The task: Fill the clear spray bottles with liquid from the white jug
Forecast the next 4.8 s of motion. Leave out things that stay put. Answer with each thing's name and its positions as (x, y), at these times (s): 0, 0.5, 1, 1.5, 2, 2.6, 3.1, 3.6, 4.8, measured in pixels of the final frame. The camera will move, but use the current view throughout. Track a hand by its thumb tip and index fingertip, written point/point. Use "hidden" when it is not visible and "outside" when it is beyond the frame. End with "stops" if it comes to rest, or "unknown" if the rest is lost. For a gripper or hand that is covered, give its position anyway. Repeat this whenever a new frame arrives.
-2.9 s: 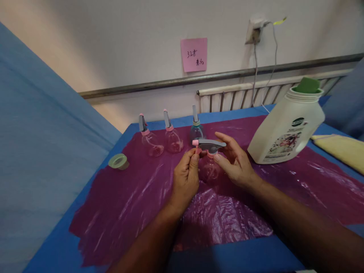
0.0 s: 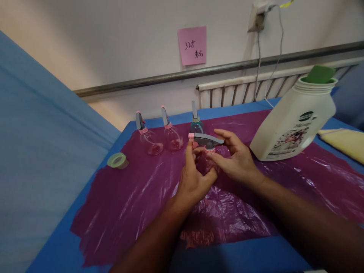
gray and pink spray head with tube: (205, 140) (205, 140) (205, 139) (205, 139) (205, 140) (206, 139) (205, 139) (214, 124) hidden
right hand: (207, 154)/(213, 132) (208, 153)/(213, 132) (210, 152)/(213, 131) (211, 152)/(213, 131) (210, 153)/(214, 130) (207, 155)/(212, 134) (208, 152)/(211, 135) (215, 143)/(218, 125) unknown

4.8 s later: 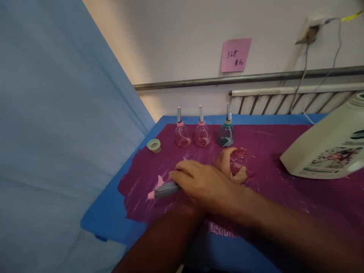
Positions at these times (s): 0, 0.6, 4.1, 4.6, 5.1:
white jug with green spout: (330, 144) (330, 144) (346, 148) (328, 153) (330, 151)

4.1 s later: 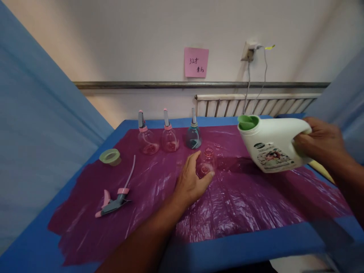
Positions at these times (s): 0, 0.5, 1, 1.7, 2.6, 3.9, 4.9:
white jug with green spout: (277, 143) (268, 149) (269, 147) (270, 144) (270, 141) (273, 139) (272, 138)
right hand: (297, 137)/(292, 131) (284, 138)/(280, 134) unknown

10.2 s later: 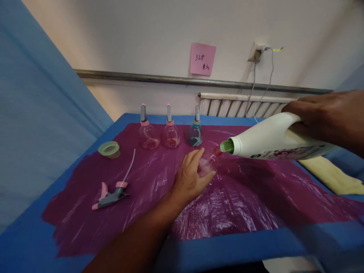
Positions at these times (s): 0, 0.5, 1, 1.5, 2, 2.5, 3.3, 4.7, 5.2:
right hand: (296, 122)/(292, 120) (297, 122)/(292, 120) (297, 122)/(294, 120) (297, 121)/(293, 120) (298, 122)/(293, 120) (296, 125)/(292, 119) (291, 127)/(287, 123) (284, 144)/(293, 138) unknown

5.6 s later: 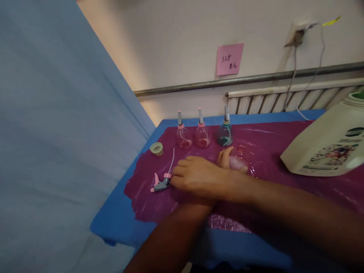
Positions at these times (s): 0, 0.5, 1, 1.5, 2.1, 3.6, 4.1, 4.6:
gray and pink spray head with tube: (162, 184) (158, 180) (227, 89) (281, 83) (239, 131) (239, 133) stops
right hand: (178, 181)/(176, 189) (162, 181)/(166, 179) (222, 116)/(217, 102) (265, 104)/(265, 94) (241, 141)/(235, 134) (240, 145)/(232, 135) (242, 146)/(236, 136) (241, 147)/(236, 138)

